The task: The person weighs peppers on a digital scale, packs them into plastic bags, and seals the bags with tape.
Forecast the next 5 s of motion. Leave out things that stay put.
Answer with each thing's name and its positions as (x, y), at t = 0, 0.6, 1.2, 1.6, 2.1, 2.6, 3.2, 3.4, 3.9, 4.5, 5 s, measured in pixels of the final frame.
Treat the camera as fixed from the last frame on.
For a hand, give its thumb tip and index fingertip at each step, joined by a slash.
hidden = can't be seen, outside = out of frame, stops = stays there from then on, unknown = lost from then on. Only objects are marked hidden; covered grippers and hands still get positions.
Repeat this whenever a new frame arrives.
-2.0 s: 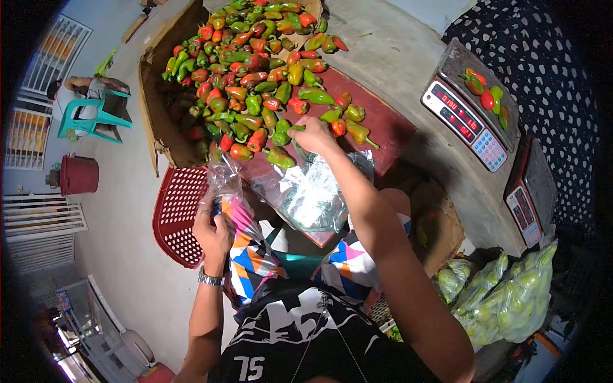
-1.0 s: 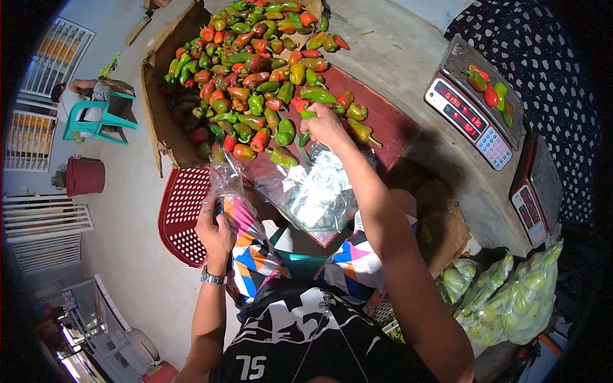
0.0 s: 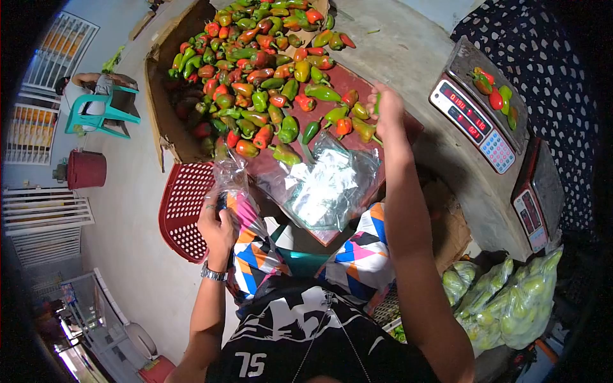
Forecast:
clear plastic bag: (230, 174) (232, 176) (226, 178) (223, 176) (224, 176) (233, 175) (240, 172) (238, 171) (243, 172) stops
small green pepper: (377, 103) hidden hidden (312, 110) (315, 113) stops
dark olive-green pepper: hidden hidden hidden hidden (281, 71) (355, 76) (479, 79) (479, 76) (481, 82) stops
red-orange pepper: (486, 77) (486, 77) (486, 77) (486, 77) (486, 77) (486, 77) (410, 81) (379, 86) (301, 105) (301, 129) (301, 129)
slim green pepper: hidden hidden hidden hidden hidden hidden hidden hidden hidden (488, 52) (485, 68)
left hand: (221, 210)/(218, 188) (221, 210)/(219, 189) (219, 212)/(216, 189) (217, 212)/(214, 189) (218, 213)/(215, 192) (222, 211)/(220, 187) (228, 205)/(226, 185) (226, 205)/(225, 184) (228, 204)/(228, 182) stops
right hand: (375, 82)/(373, 89) (401, 101)/(403, 98) (319, 117)/(314, 97) (314, 118)/(310, 103) (272, 86)/(274, 71) (355, 58)/(353, 57) (475, 67)/(495, 66) (475, 61)/(495, 60) (300, 117)/(305, 92) (494, 60)/(489, 47) (493, 77)/(487, 69)

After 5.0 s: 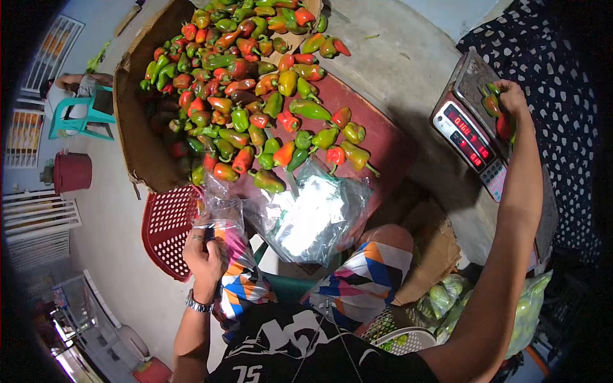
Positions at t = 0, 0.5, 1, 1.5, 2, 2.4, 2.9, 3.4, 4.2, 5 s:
red-orange pepper: (284, 154) (284, 154) (284, 154) (284, 154) (284, 154) (284, 154) (284, 154) (284, 154) (277, 142) (519, 144)
bright green pepper: (513, 122) (513, 122) (513, 122) (513, 122) (513, 122) (513, 122) (491, 106) (450, 82) (233, 149) (233, 149)
right hand: (501, 96)/(494, 87) (549, 102)/(553, 84) (379, 246)/(393, 230) (321, 351)/(322, 344) outside (527, 186)/(519, 170) (510, 108)/(530, 121) (438, 94)/(450, 99) (273, 153)/(280, 142) (514, 147)/(520, 152)

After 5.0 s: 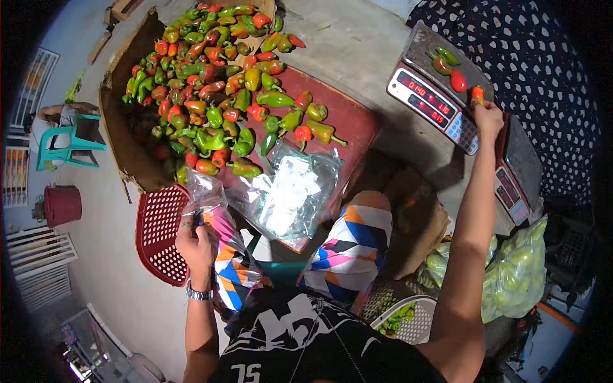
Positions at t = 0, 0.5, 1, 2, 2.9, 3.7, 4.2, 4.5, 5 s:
red-orange pepper: (477, 95) (471, 93) (471, 93) (470, 93) (395, 82) (248, 156) stops
yellow-green tapered pepper: hidden hidden hidden hidden hidden (284, 70) (478, 98) (473, 92) (470, 95)
left hand: (200, 226)/(201, 209) (196, 227)/(195, 210) (195, 228)/(191, 207) (195, 229)/(191, 209) (191, 231)/(187, 210) (189, 231)/(186, 211) (194, 231)/(191, 208) stops
right hand: (474, 100)/(482, 104) (484, 107)/(495, 110) (339, 200)/(349, 197) (471, 96)/(481, 95) (396, 88)/(406, 89) (300, 61)/(280, 75) (472, 103)/(478, 104) (468, 95)/(481, 97) (473, 109)/(492, 110)

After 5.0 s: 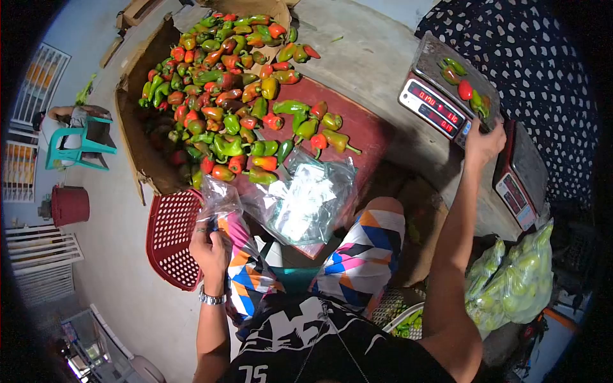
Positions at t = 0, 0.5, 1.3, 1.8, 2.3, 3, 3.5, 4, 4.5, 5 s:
clear plastic bag: (219, 198) (221, 200) (222, 199) (222, 198) (215, 199) (261, 162) (262, 168) (265, 194) (273, 217) (275, 222)
yellow-green tapered pepper: (478, 104) (478, 104) (478, 104) hidden hidden (451, 139) (298, 236) (300, 255) (293, 264) (279, 234)
handful of red and green peppers: (466, 90) (466, 90) (466, 90) (466, 87) (470, 89) (465, 128) (310, 214) (306, 233) (309, 240) (295, 219)
left hand: (212, 232)/(210, 213) (211, 231)/(209, 211) (213, 233)/(211, 215) (211, 232)/(208, 212) (205, 235)/(203, 215) (253, 191)/(237, 146) (273, 211)/(276, 167) (282, 245)/(299, 213) (286, 259)/(307, 236) (306, 265)/(325, 246)
right hand: (480, 117)/(498, 117) (363, 209)/(369, 203) (366, 205)/(374, 200) (458, 93)/(476, 79) (461, 90)/(477, 84) (476, 120)/(459, 107) (319, 191)/(300, 207) (305, 219)/(288, 214) (303, 258)/(321, 221) (326, 209)/(295, 201)

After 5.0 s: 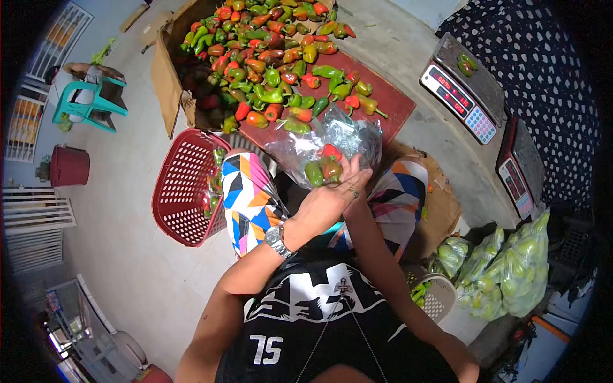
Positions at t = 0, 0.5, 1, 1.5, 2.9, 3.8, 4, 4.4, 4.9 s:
clear plastic bag: (314, 158) (317, 146) (323, 153) (323, 140) (291, 81) (326, 157) (324, 163) (322, 166) (321, 171)
dark olive-green pepper: (465, 67) (465, 67) (465, 67) (465, 67) (467, 72) (338, 180) (348, 178) (331, 194) (320, 182)
yellow-green tapered pepper: (314, 173) (320, 154) (303, 143) hidden hidden (305, 156) (303, 161) stops
handful of red and green peppers: (327, 166) (337, 147) (317, 136) hidden (287, 79) (315, 144) (312, 149) (312, 152) (312, 155)
left hand: (343, 199)/(368, 173) (327, 179)/(330, 161) (352, 209)/(372, 178) (323, 154)/(332, 119) (261, 94)/(260, 44) (345, 208)/(371, 162) (341, 214)/(368, 173) (347, 211)/(368, 179) (347, 215)/(367, 183)
right hand: (360, 155)/(330, 147) (351, 157)/(358, 132) (340, 124)/(319, 119) (324, 128)/(308, 125) (458, 70)/(470, 65) (378, 171)/(356, 166) (380, 173)/(363, 169) (358, 191)/(341, 182) (335, 187)/(332, 174)

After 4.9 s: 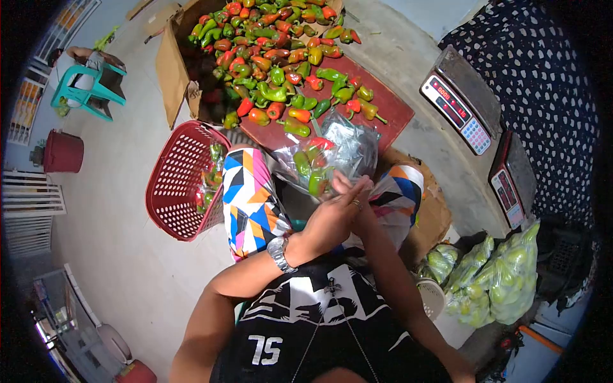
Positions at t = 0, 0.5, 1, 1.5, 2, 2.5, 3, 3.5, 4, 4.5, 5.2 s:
clear plastic bag: (321, 170) (320, 170) (321, 172) (318, 169) (313, 162) (351, 154) (324, 151) (316, 119) (330, 148) (334, 162) (327, 134)
handful of red and green peppers: (314, 154) (312, 154) (314, 160) (317, 158) (313, 155) (336, 163) (303, 167) (302, 164) (321, 166) (335, 192) (322, 187)
left hand: (345, 215)/(367, 184) (358, 218)/(373, 197) (354, 215)/(377, 187) (352, 220)/(368, 186) (339, 196)/(356, 159) (328, 149)/(384, 89) (318, 127)/(370, 97) (314, 160)/(324, 107) (337, 119)/(335, 138) (322, 130)/(329, 154) (332, 131)/(333, 146)
right hand: (333, 187)/(331, 175) (324, 158)/(326, 163) (307, 178)/(329, 163) (329, 172)/(340, 154) (332, 190)/(326, 161) (328, 172)/(341, 125) (305, 131)/(294, 121) (292, 114)/(292, 125) (341, 30)/(336, 71) (342, 45)/(331, 58) (305, 186)/(306, 130)

